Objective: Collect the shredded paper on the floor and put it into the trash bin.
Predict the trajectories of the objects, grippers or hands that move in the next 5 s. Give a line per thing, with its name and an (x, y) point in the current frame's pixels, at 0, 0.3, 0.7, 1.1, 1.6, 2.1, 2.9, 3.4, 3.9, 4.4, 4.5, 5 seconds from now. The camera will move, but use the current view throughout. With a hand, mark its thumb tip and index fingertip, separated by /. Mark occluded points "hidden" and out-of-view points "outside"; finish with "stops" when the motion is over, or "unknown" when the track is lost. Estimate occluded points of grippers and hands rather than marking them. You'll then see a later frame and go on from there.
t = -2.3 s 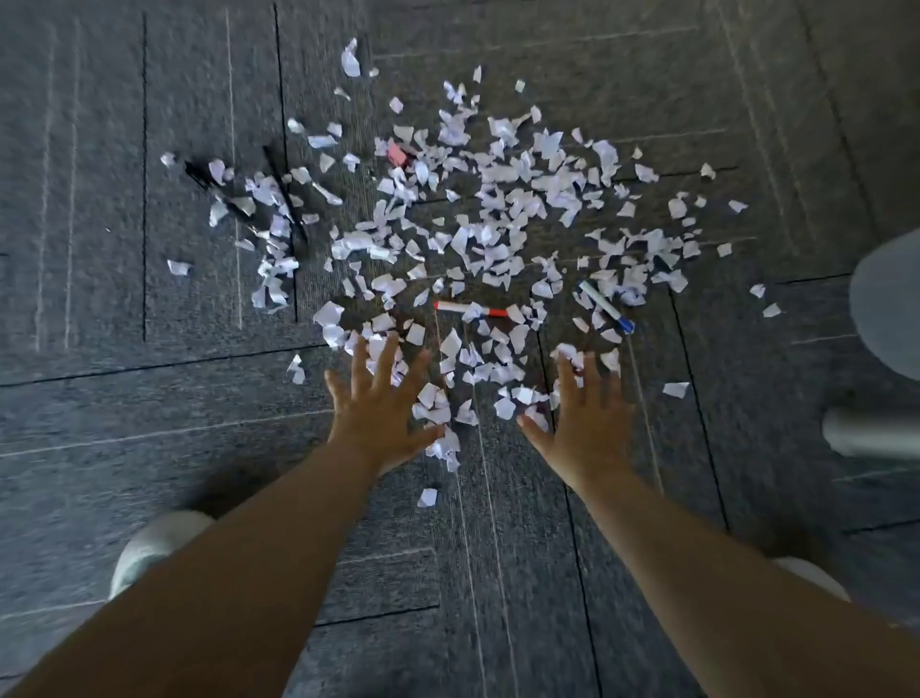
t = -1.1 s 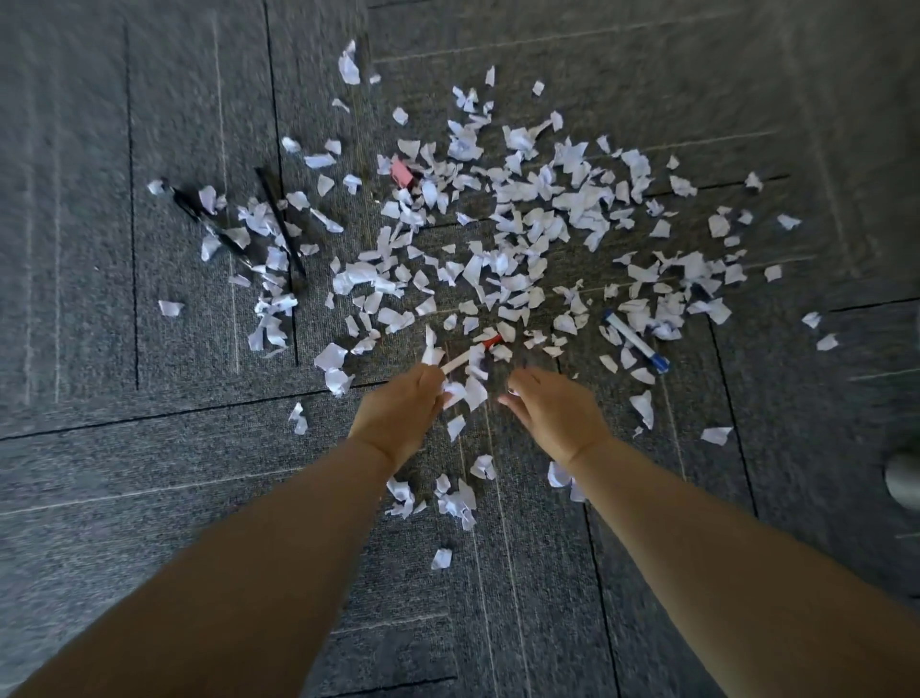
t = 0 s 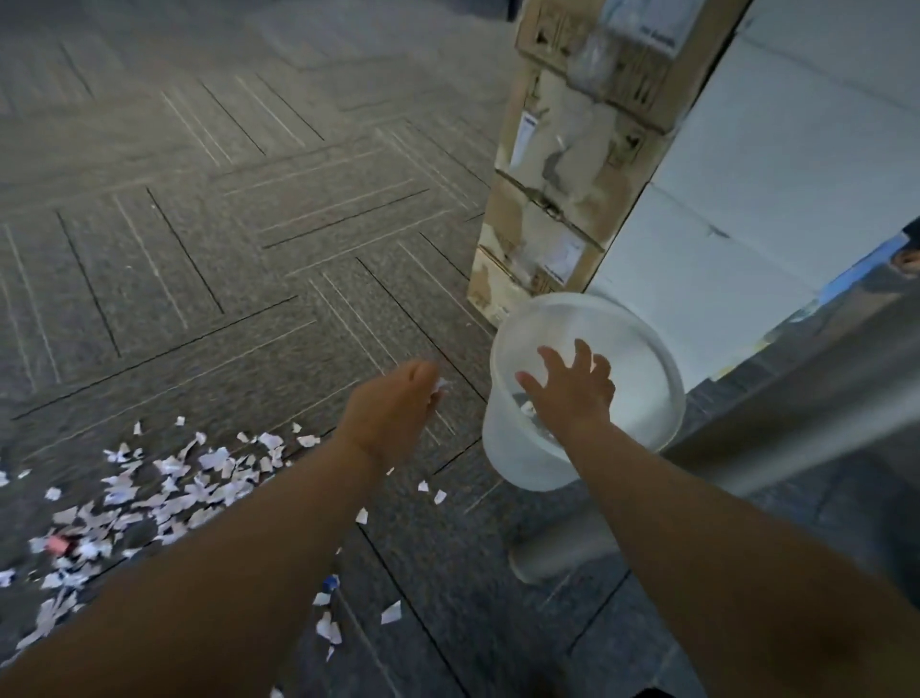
translucent white trash bin: (582, 389) (583, 389) (521, 359) (464, 357) (465, 354) (471, 366) stops
shredded white paper: (436, 386) (417, 402) (372, 381) (429, 356) (141, 548) (141, 548) (141, 548) (258, 525) (260, 490) (263, 527) (267, 530) (274, 467)
left hand: (429, 396)/(422, 394) (412, 417)/(404, 415) (367, 390)/(357, 394) (434, 355)/(421, 352) (468, 368)/(466, 324) (355, 490)/(350, 433) (270, 560)/(265, 511) (278, 529)/(263, 488) (263, 509)/(239, 450) (248, 565)/(252, 533) (244, 575)/(246, 547) (240, 475)/(235, 470)
right hand: (522, 372)/(543, 351) (535, 437)/(526, 407) (517, 446)/(500, 416) (480, 440)/(498, 416) (475, 423)/(493, 411) (431, 467)/(431, 423) (381, 515)/(414, 473) (284, 545)/(306, 489) (309, 469)/(329, 425) (281, 554)/(276, 527) (277, 546)/(281, 525) (283, 469)/(298, 466)

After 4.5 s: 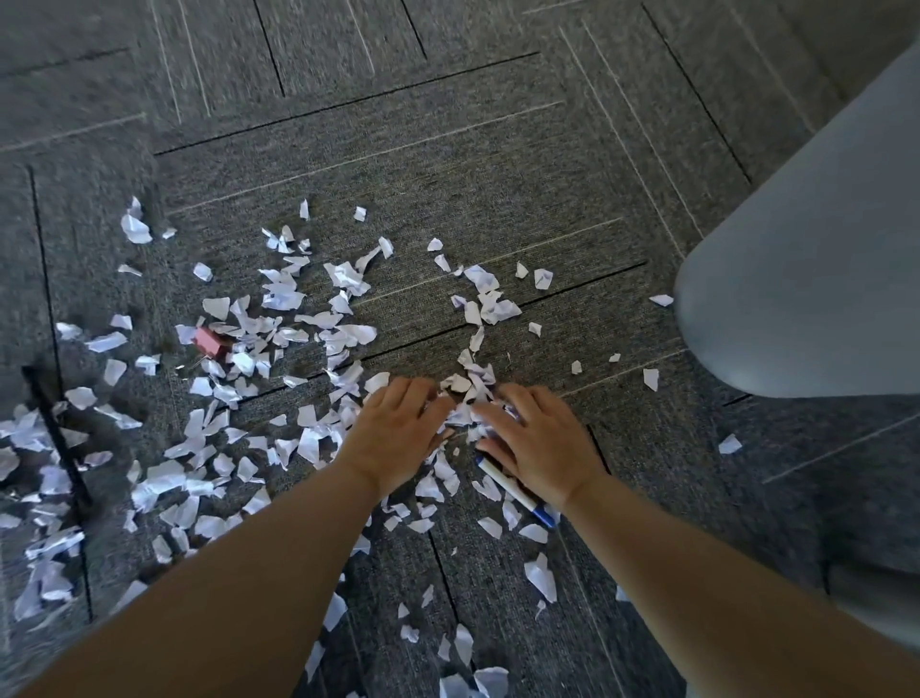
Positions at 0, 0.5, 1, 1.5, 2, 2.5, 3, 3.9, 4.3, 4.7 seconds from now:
shredded white paper: (460, 406) (517, 327) outside (422, 332) (422, 332) (422, 332) (422, 332) (442, 354) (361, 342) (325, 354)
left hand: (426, 455)/(431, 419) (486, 327)/(474, 316) outside outside (783, 286)/(772, 182) (530, 375)/(528, 315) (488, 390)/(480, 339) (433, 381)/(419, 323) (371, 325)/(359, 264) (354, 362)/(355, 325)
right hand: (480, 437)/(483, 406) (571, 342)/(588, 342) unknown

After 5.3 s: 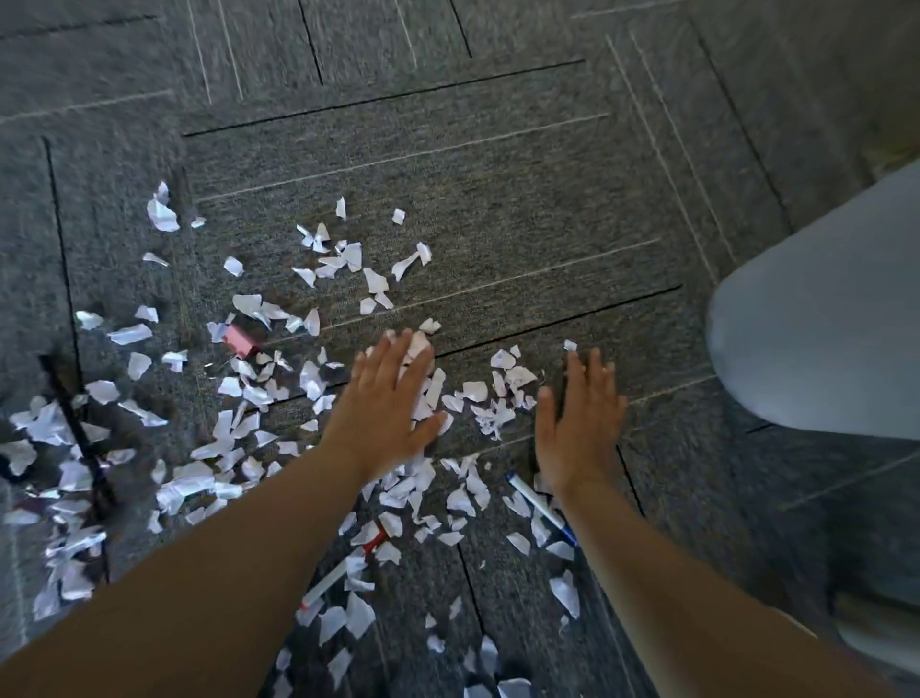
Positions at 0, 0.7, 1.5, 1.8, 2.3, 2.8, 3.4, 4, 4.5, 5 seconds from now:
shredded white paper: (460, 403) (405, 388) (688, 233) hidden (316, 377) (316, 377) (316, 377) (405, 466) (379, 457) (399, 451)
left hand: (447, 407)/(428, 335) (416, 408)/(393, 338) (421, 372)/(428, 331) outside outside (712, 287)/(656, 241) outside/(377, 639) (362, 661)/(330, 588) outside/(270, 687) outside/(298, 650)
right hand: (543, 382)/(573, 347) (429, 405)/(443, 287) (564, 329)/(570, 343) unknown

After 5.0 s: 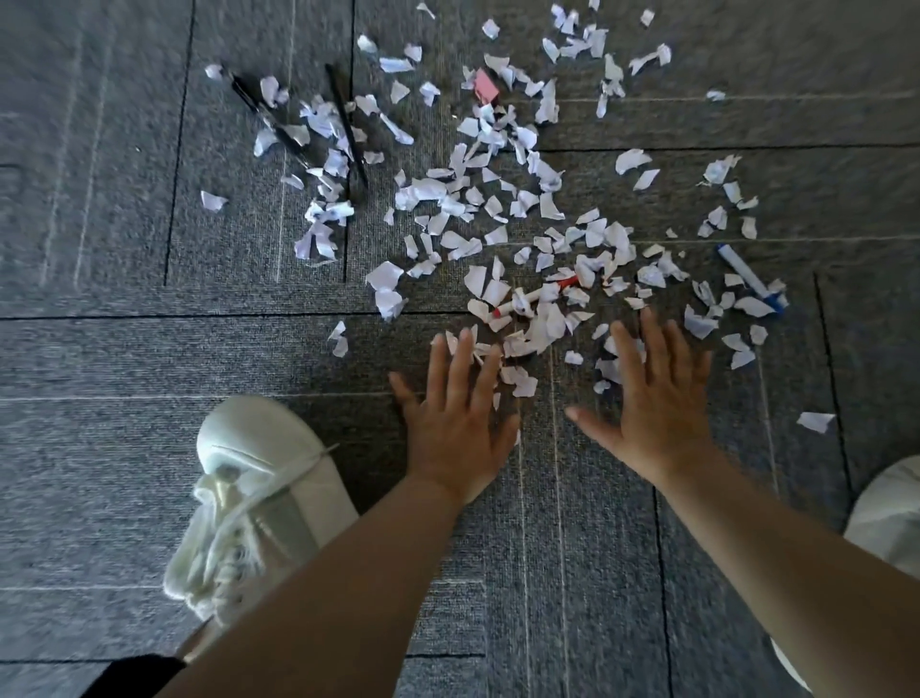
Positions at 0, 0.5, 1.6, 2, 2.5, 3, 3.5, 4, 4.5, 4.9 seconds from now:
shredded white paper: (532, 302) (568, 284) (533, 290) (523, 297) (557, 297) (567, 299) (578, 301) (572, 282) (556, 290) (828, 91)
left hand: (516, 408)/(490, 342) (560, 367)/(550, 294) (498, 442)/(525, 333) (487, 376)/(474, 317) (530, 307)/(516, 235) (588, 362)/(546, 275) (607, 361)/(586, 282) (583, 256)/(578, 180) (549, 236)/(537, 228) outside
right hand: (565, 400)/(613, 325) (566, 426)/(608, 333) (581, 409)/(615, 333) (572, 408)/(606, 340) (612, 340)/(689, 261) (708, 347)/(792, 336) (632, 375)/(695, 300) (597, 293)/(663, 216) (671, 296)/(669, 284) outside

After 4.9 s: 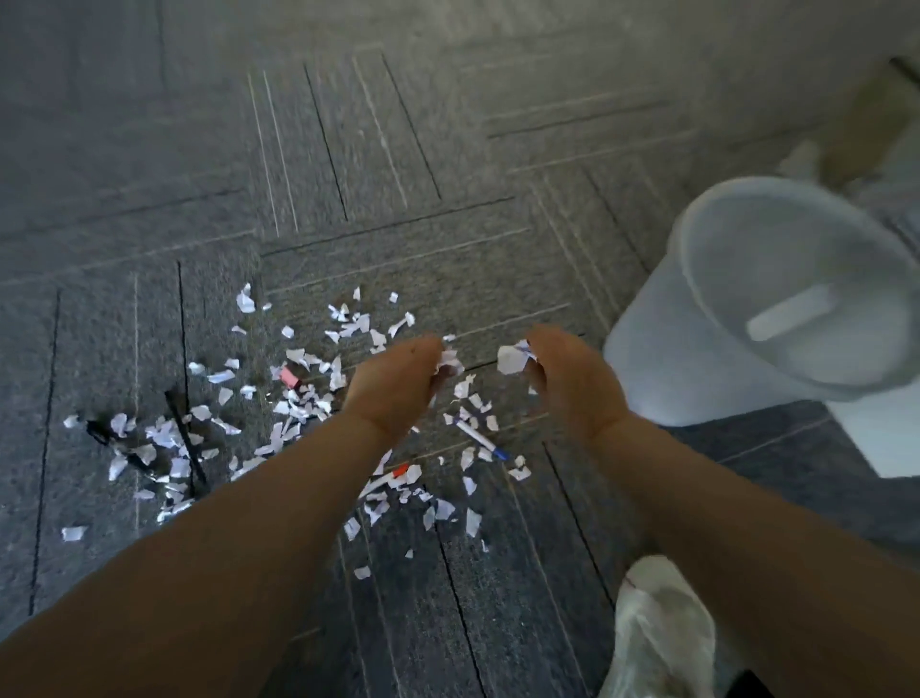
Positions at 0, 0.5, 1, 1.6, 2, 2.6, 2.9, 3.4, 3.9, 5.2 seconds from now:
shredded white paper: (482, 360) (826, 248) (403, 398) (403, 398) (403, 398) (403, 398) (418, 433) (333, 442) (309, 468) (482, 347)
left hand: (455, 354)/(440, 349) (839, 212)/(794, 206) (770, 272)/(825, 247) (617, 379)/(624, 327) (499, 423)/(498, 378) (440, 449)/(425, 411) (402, 455)/(389, 417) (328, 464)/(310, 425) (313, 487)/(296, 454) (452, 337)/(439, 335)
right hand: (523, 356)/(524, 354) (833, 286)/(860, 237) (905, 317)/outside (724, 349)/(716, 326) (614, 430)/(634, 396) (513, 412)/(530, 378) (478, 406)/(502, 375) (377, 425)/(377, 393) (331, 488)/(329, 417) (506, 336)/(524, 349)

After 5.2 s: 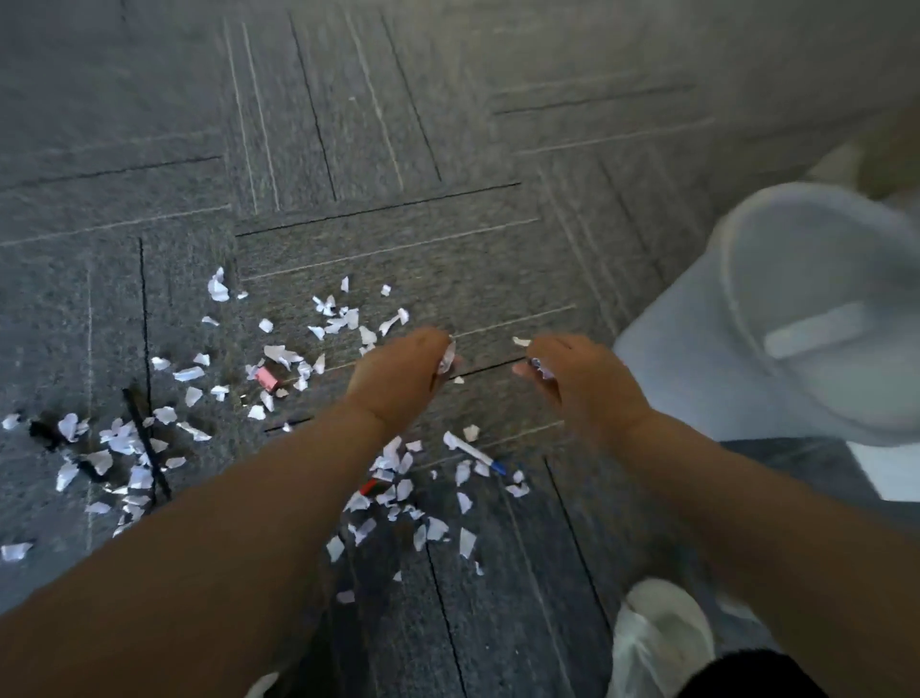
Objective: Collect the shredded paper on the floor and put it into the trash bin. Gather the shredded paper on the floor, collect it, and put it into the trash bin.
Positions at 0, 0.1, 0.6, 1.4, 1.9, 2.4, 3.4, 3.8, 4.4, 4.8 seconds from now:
white marker with red cap: (359, 494) (359, 494) (359, 494) (359, 494) (354, 499) (401, 438) (447, 391) stops
white marker with blue cap: (476, 455) (476, 455) (476, 455) (476, 455) (478, 447) (496, 414) (532, 408) stops
shredded white paper: (489, 363) (573, 332) (308, 458) (308, 458) (308, 458) (308, 458) (363, 495) (368, 493) (362, 523) (333, 538)
left hand: (456, 353)/(441, 348) (548, 320)/(526, 313) (880, 310)/(891, 218) (449, 415)/(453, 374) (355, 514)/(343, 486) (383, 456)/(383, 428) (352, 500)/(333, 455) (361, 508)/(346, 456) (384, 594)/(359, 513) (326, 546)/(295, 509)
right hand: (520, 358)/(539, 371) (613, 328)/(626, 344) (905, 354)/outside (568, 417)/(556, 373) (491, 471)/(493, 449) (508, 431)/(511, 436) (379, 502)/(400, 451) (395, 478)/(404, 424) (465, 537)/(505, 492) (336, 524)/(352, 466)

